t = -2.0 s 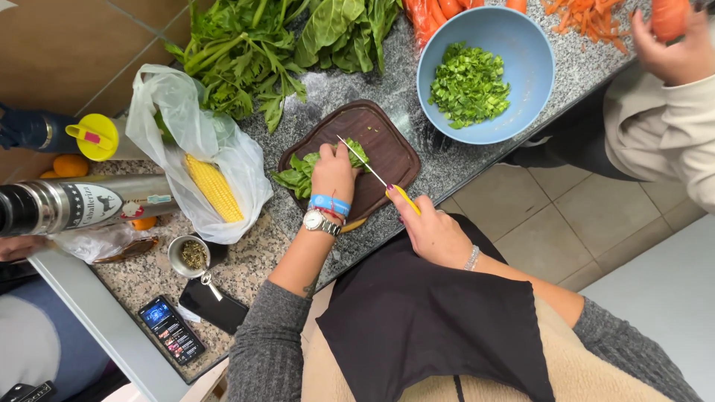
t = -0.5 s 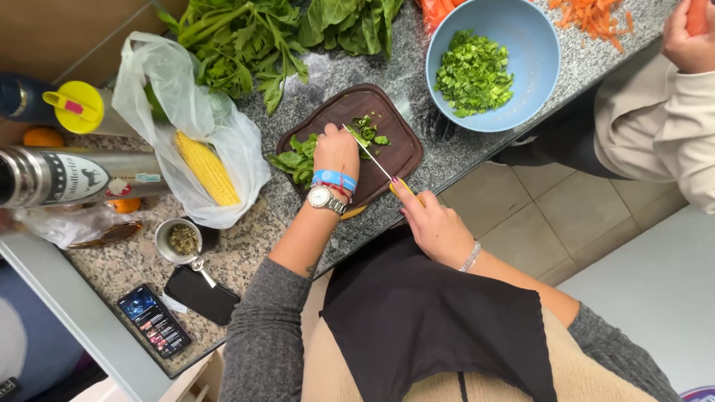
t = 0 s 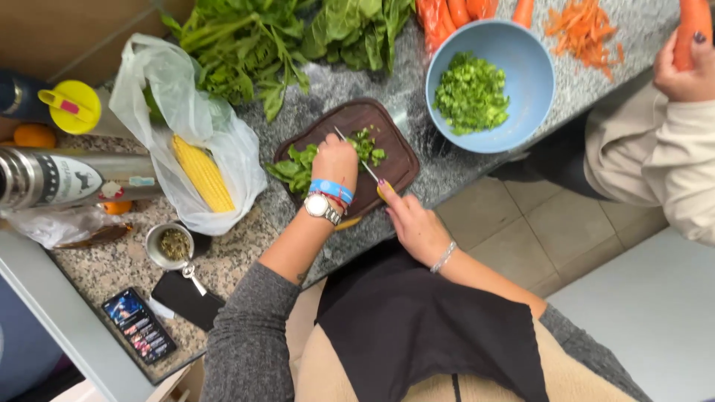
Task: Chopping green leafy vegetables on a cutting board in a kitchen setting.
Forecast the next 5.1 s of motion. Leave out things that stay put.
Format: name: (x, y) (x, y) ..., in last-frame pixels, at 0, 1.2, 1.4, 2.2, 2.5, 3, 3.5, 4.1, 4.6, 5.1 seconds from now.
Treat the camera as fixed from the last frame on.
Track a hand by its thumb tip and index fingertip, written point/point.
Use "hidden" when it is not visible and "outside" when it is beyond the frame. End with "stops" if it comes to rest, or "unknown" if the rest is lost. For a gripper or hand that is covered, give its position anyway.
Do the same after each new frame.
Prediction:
yellow-handled kitchen knife: (379, 182) (375, 172) (384, 182) (385, 184) (380, 184) (397, 198) (375, 185) (365, 184) (396, 211) (373, 190)
bunch of green leaves: (308, 166) (302, 159) (300, 159) (300, 160) (299, 162) (300, 159) (292, 161) (293, 167) (295, 161) (296, 158)
left hand: (340, 156)/(339, 158) (341, 141)/(339, 146) (345, 149)/(337, 149) (350, 158)/(335, 151) (343, 154)/(335, 151) (352, 161)/(335, 148) (346, 164)/(329, 150) (329, 156)/(328, 159) (343, 164)/(329, 154) (343, 162)/(328, 154)
right hand: (388, 213)/(382, 185) (384, 203)/(378, 173) (393, 211)/(387, 181) (395, 217)/(388, 186) (390, 216)/(384, 186) (410, 231)/(403, 202) (387, 219)/(379, 188) (377, 218)/(368, 188) (409, 244)/(401, 215) (382, 223)/(374, 193)

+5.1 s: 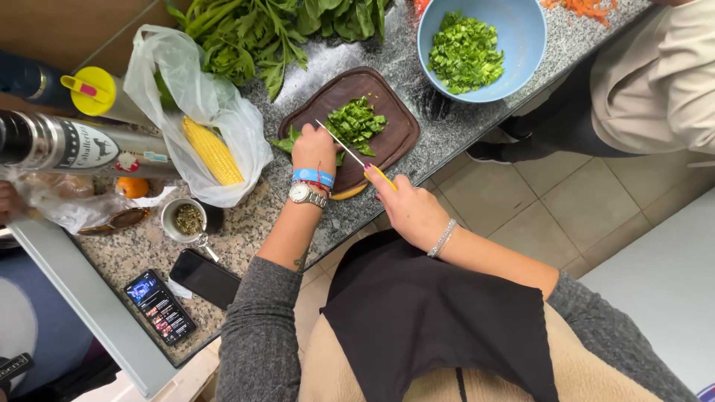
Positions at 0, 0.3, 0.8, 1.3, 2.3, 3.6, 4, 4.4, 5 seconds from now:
yellow-handled kitchen knife: (366, 166) (361, 169) (386, 186) (358, 172) (387, 196) (419, 109) stops
bunch of green leaves: (292, 143) (276, 153) (273, 161) (271, 168) (246, 177) (296, 149) stops
pile of chopped green leaves: (354, 124) (354, 124) (354, 124) (354, 124) (354, 124) (354, 144) (371, 140) (496, 55) (466, 55)
left hand: (339, 145)/(323, 138) (338, 152)/(324, 144) (337, 151)/(323, 144) (335, 154)/(316, 142) (333, 154)/(318, 149) (332, 164)/(357, 115) (359, 142)/(367, 116) (475, 41)/(494, 13) (404, 74)/(406, 50)
right hand: (378, 199)/(368, 169) (376, 199)/(366, 170) (403, 215)/(393, 187) (375, 202)/(363, 172) (408, 224)/(395, 195) (360, 167)/(367, 112) (382, 147)/(378, 116) (507, 68)/(519, 23) (465, 75)/(469, 68)

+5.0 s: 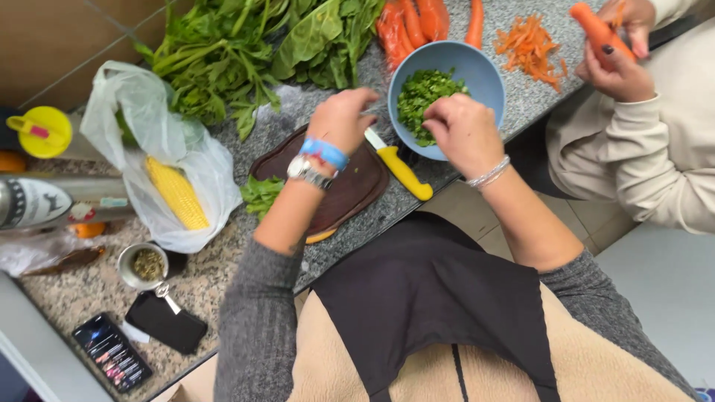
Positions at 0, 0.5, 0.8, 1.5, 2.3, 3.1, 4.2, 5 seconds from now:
yellow-handled kitchen knife: (384, 151) (384, 151) (384, 151) (384, 151) (364, 150) (363, 180) (357, 191) (344, 198)
bunch of green leaves: (263, 195) (263, 223) (264, 227) (210, 231) (266, 195) (290, 177) (287, 177) (307, 161)
left hand: (373, 120)/(375, 99) (301, 190)/(296, 176) (280, 202)/(275, 190) (316, 219)/(302, 208) (301, 194)/(290, 183) (307, 186)/(301, 169) (301, 180)/(295, 167) (301, 172)/(301, 176)
right hand: (427, 123)/(430, 118) (354, 164)/(334, 148) (362, 160)/(359, 158) (439, 99)/(438, 99) (381, 180)/(379, 152) (375, 201)/(372, 172) (367, 220)/(366, 184) (372, 231)/(347, 195)

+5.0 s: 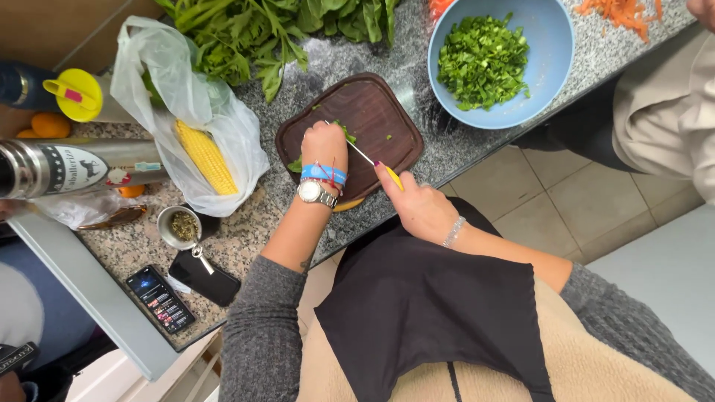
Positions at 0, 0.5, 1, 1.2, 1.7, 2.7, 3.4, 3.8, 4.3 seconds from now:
yellow-handled kitchen knife: (377, 166) (391, 177) (378, 170) (370, 167) (387, 180) (390, 188) (364, 170) (378, 184) (363, 174)
bunch of green leaves: (336, 137) (340, 133) (349, 133) (347, 134) (341, 133) (340, 136) (351, 136) (340, 133) (344, 131)
left hand: (331, 136)/(331, 140) (343, 145)/(330, 135) (346, 147)/(331, 144) (338, 143)/(330, 144) (336, 145)/(326, 136) (333, 151)/(325, 140) (333, 142)/(328, 144) (333, 151)/(325, 147) (332, 141)/(322, 146)
right hand: (405, 203)/(380, 164) (419, 210)/(394, 176) (407, 206)/(382, 168) (400, 201)/(374, 164) (405, 213)/(390, 181) (407, 221)/(393, 190) (380, 201)/(365, 171) (406, 218)/(382, 186) (378, 206)/(364, 174)

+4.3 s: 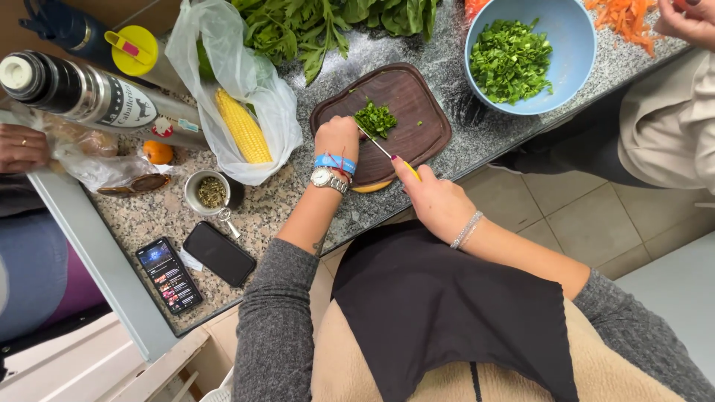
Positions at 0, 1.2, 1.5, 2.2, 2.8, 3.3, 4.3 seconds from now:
yellow-handled kitchen knife: (393, 159) (382, 152) (412, 180) (393, 170) (398, 173) (414, 191) (418, 191)
bunch of green leaves: (373, 121) (376, 126) (378, 122) (379, 127) (380, 125) (385, 128) (388, 127)
left hand: (361, 129)/(350, 133) (360, 136)/(350, 137) (366, 139)/(350, 137) (366, 145)/(351, 141) (363, 144)/(350, 140) (367, 148)/(359, 145) (364, 149)/(359, 146)
right hand: (406, 190)/(397, 157) (407, 187)/(388, 154) (430, 214)/(419, 182) (409, 200)/(397, 169) (409, 204)/(400, 173) (430, 224)/(420, 193) (436, 225)/(423, 194)

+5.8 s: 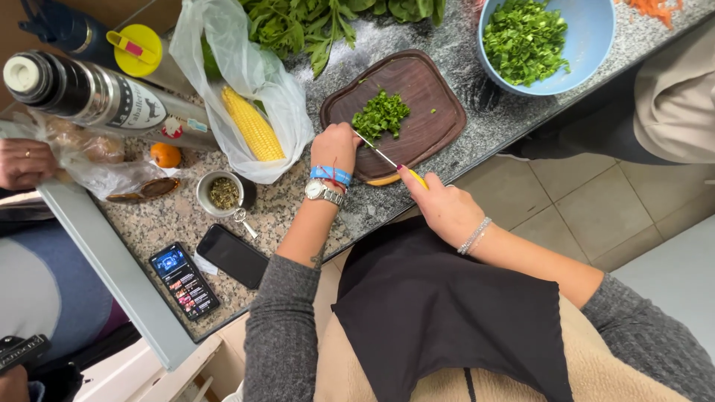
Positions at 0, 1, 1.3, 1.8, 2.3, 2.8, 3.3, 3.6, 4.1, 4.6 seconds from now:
yellow-handled kitchen knife: (398, 166) (391, 168) (409, 182) (396, 179) (457, 117) (455, 112) (464, 125) stops
bunch of green leaves: (380, 116) (381, 117) (379, 117) (375, 126) (375, 126) (375, 126) (375, 140) (381, 141) (470, 101) (555, 78)
left hand: (360, 137)/(348, 137) (358, 145)/(347, 145) (350, 148)/(343, 142) (343, 138)/(335, 130) (353, 160)/(346, 125) (345, 180)/(327, 123) (354, 189)/(353, 118) (371, 167)/(377, 122) (446, 108)/(463, 79) (527, 73)/(541, 53)
right hand: (416, 198)/(401, 167) (422, 200)/(399, 168) (428, 215)/(414, 183) (416, 208)/(398, 177) (462, 144)/(475, 120) (464, 132)/(473, 109) (392, 176)/(401, 110) (385, 166)/(388, 120) (464, 119)/(478, 80) (549, 112)/(579, 47)

